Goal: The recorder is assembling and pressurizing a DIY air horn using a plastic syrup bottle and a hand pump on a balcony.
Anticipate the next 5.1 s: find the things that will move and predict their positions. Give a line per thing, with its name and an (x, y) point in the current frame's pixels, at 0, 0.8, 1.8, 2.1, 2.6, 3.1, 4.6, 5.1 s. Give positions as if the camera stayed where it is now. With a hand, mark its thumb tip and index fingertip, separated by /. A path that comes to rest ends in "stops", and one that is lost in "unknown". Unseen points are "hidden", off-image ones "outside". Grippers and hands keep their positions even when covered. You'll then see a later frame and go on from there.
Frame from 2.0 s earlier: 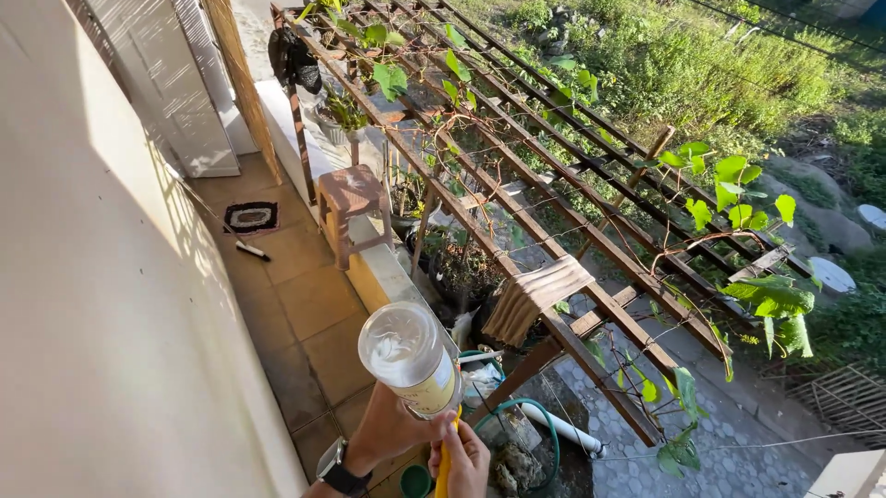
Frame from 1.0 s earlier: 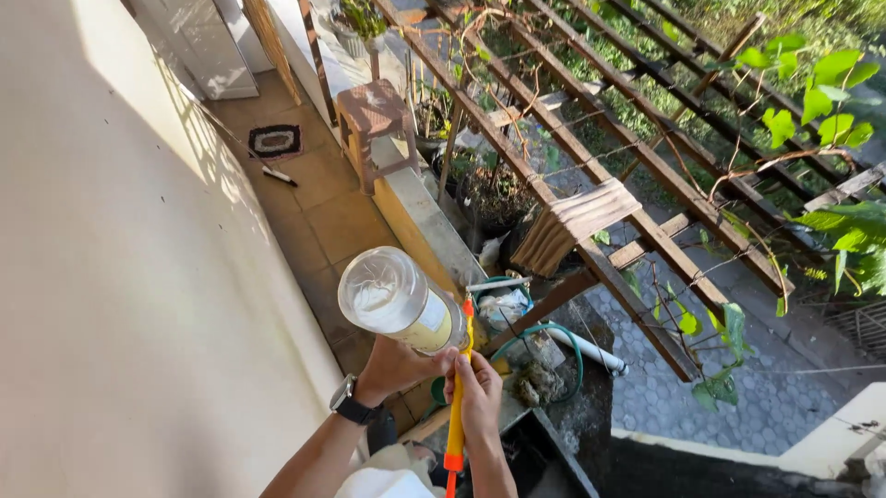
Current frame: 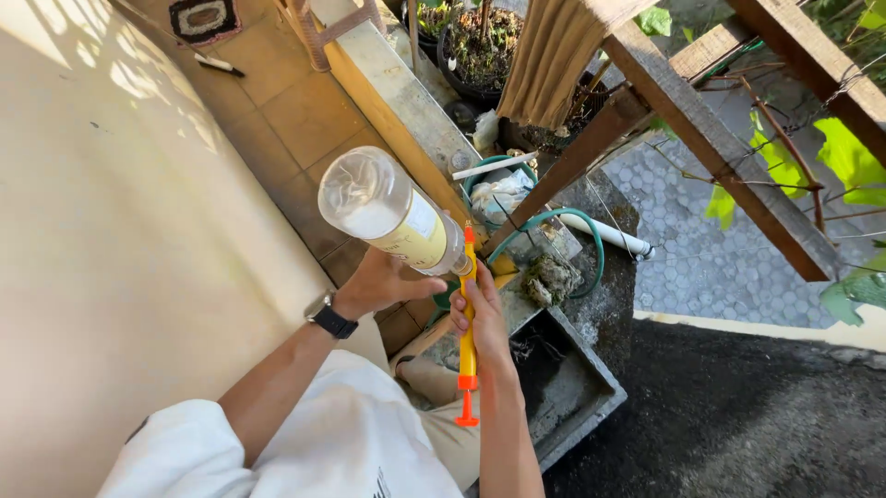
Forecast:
clear plastic syrup bottle with yellow label: (395, 217) (398, 151) outside outside outside outside outside outside
yellow and orange hand pump: (468, 326) (414, 244) (424, 6) outside outside outside outside outside
left hand: (433, 276)/(432, 223) (414, 160)/(429, 159) outside outside outside outside outside outside
right hand: (470, 280)/(470, 256) (418, 201)/(415, 193) outside outside outside outside outside outside

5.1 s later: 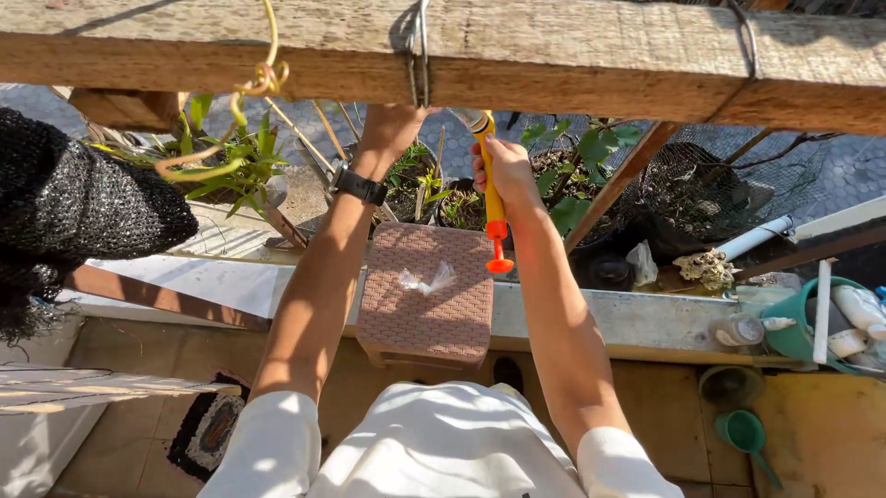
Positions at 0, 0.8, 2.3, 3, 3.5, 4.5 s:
clear plastic syrup bottle with yellow label: (468, 118) (533, 129) (156, 264) (144, 246) (141, 251) (150, 240)
yellow and orange hand pump: (491, 190) (559, 224) (313, 241) (293, 213) (296, 208) (301, 201)
left hand: (431, 103)/(422, 112) (551, 130)/(540, 121) (201, 262)/(192, 253) (169, 229)/(171, 225) (175, 224)/(169, 222) (189, 221)/(172, 220)
right hand: (488, 135)/(476, 151) (563, 177)/(548, 187) (273, 219)/(283, 233) (252, 191)/(265, 207) (253, 192)/(267, 207) (258, 185)/(271, 200)

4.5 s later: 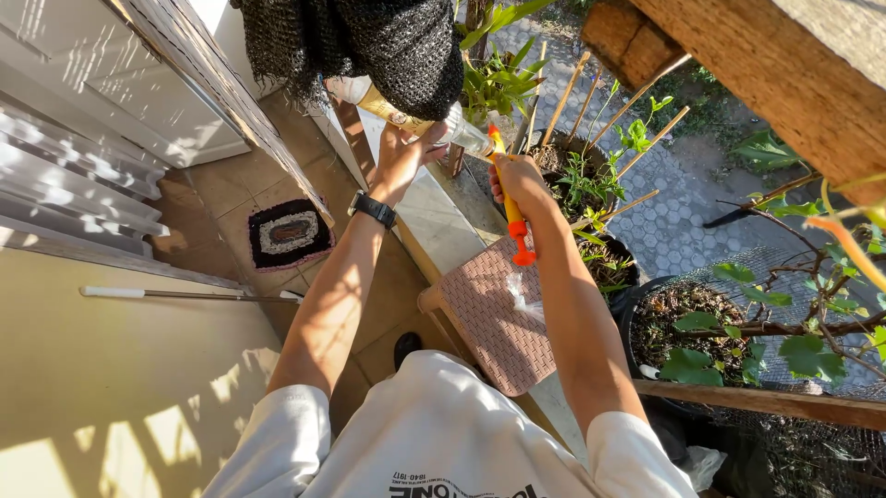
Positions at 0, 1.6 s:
clear plastic syrup bottle with yellow label: (399, 113) (528, 85)
yellow and orange hand pump: (509, 196) (536, 218)
left hand: (434, 130)/(424, 115) (471, 121)/(427, 64)
right hand: (498, 155)/(492, 173) (530, 169)/(514, 181)

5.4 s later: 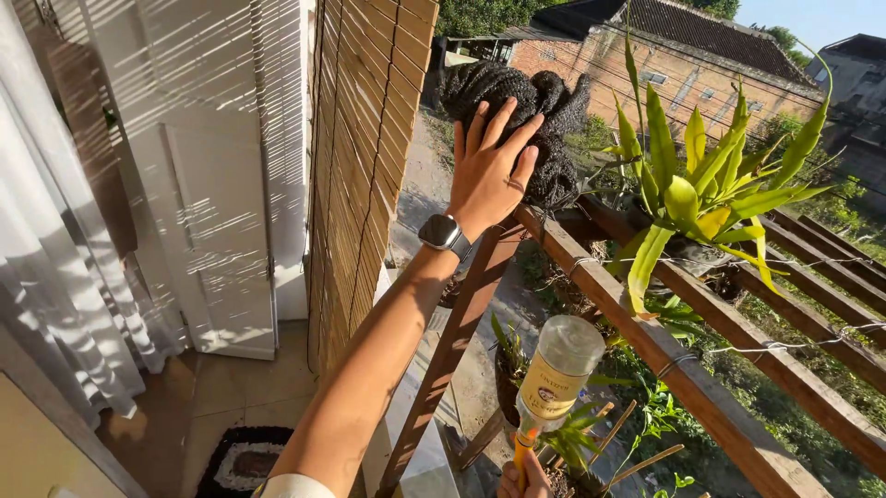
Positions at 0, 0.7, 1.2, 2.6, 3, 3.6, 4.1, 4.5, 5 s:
clear plastic syrup bottle with yellow label: (556, 376) (568, 338) (510, 331) (467, 358) (471, 366) (514, 322) (527, 317) (520, 306) (531, 310)
yellow and orange hand pump: (522, 461) (523, 470) (523, 473) outside outside (530, 459) (529, 442) (512, 426) (523, 441)
bundled black shade net: (519, 118) (497, 117) hidden hidden hidden hidden hidden hidden hidden
left hand: (533, 150)/(540, 120) (487, 172)/(499, 130) (537, 390)/(497, 333) (539, 442)/(540, 436) (548, 444)/(547, 437) (551, 388)/(547, 378) (550, 382)/(538, 357) (537, 360)/(517, 329) (551, 375)/(539, 351)
right hand: (530, 450)/(515, 438) (540, 414)/(522, 420) (536, 426)/(521, 428) (547, 459)/(539, 457) (547, 470)/(540, 456) (536, 409)/(521, 416) (539, 396)/(526, 402) (522, 385)/(510, 388) (533, 398)/(520, 401)

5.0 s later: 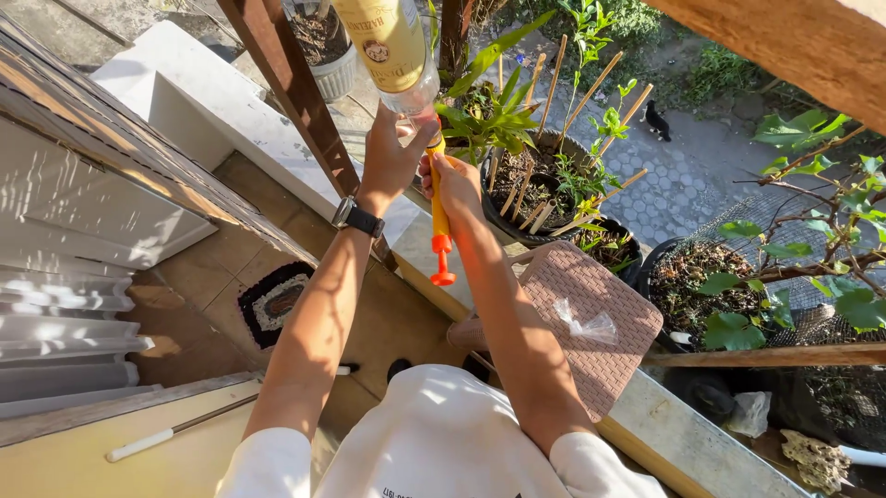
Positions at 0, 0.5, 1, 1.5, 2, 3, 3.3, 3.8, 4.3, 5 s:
clear plastic syrup bottle with yellow label: (386, 41) (430, 65) (449, 67) (419, 57) (431, 37) (385, 11) (361, 12) (360, 37) (355, 31) (341, 20)
yellow and orange hand pump: (439, 203) (463, 224) (477, 226) (472, 209) (483, 178) (528, 135) (530, 125) (509, 114) (522, 128) (513, 105)
left hand: (436, 125)/(415, 99) (463, 153)/(444, 123) (478, 159)/(460, 125) (465, 133)/(431, 85) (449, 56)/(406, 5) (419, 35)/(383, 5) (407, 31)/(374, 11) (397, 38)/(365, 32) (394, 35)/(360, 23) (384, 31)/(355, 17)
right hand: (435, 154)/(422, 164) (465, 177)/(453, 183) (478, 182)/(465, 189) (473, 163)/(461, 172) (472, 127)/(463, 137) (488, 103)/(489, 128) (485, 100)/(488, 123) (486, 90)/(483, 112) (476, 110)/(483, 130) (471, 91)/(472, 105)

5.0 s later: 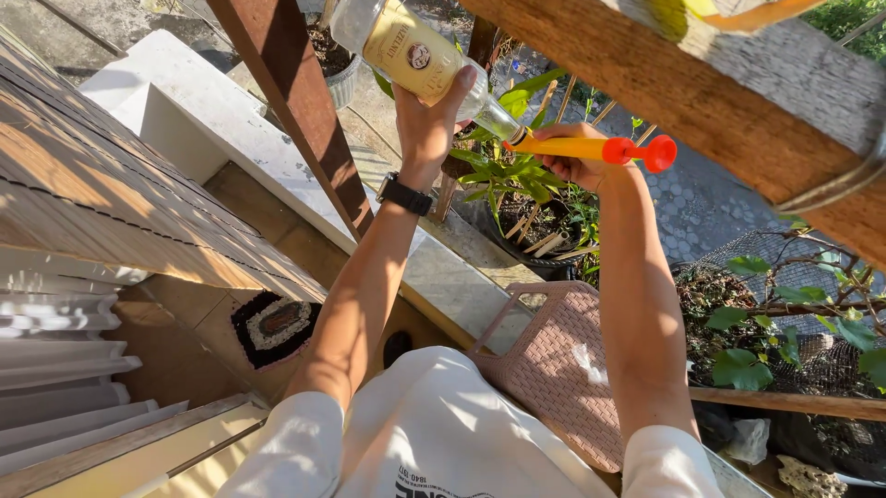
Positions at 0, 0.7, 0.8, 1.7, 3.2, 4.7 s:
clear plastic syrup bottle with yellow label: (415, 58) (395, 30) (397, 30) (399, 26) (434, 60) (456, 44)
yellow and orange hand pump: (581, 148) (548, 139) (546, 138) (527, 139) (576, 165) (545, 179)
left hand: (466, 76)/(432, 56) (438, 52)/(401, 41) (438, 51)/(402, 37) (447, 48)/(406, 42) (486, 81)/(445, 78) (489, 72)/(445, 24)
right hand: (538, 131)/(538, 145) (504, 113)/(505, 126) (505, 111)/(505, 122) (495, 114)/(497, 127) (542, 146)/(534, 143) (539, 127)/(536, 138)

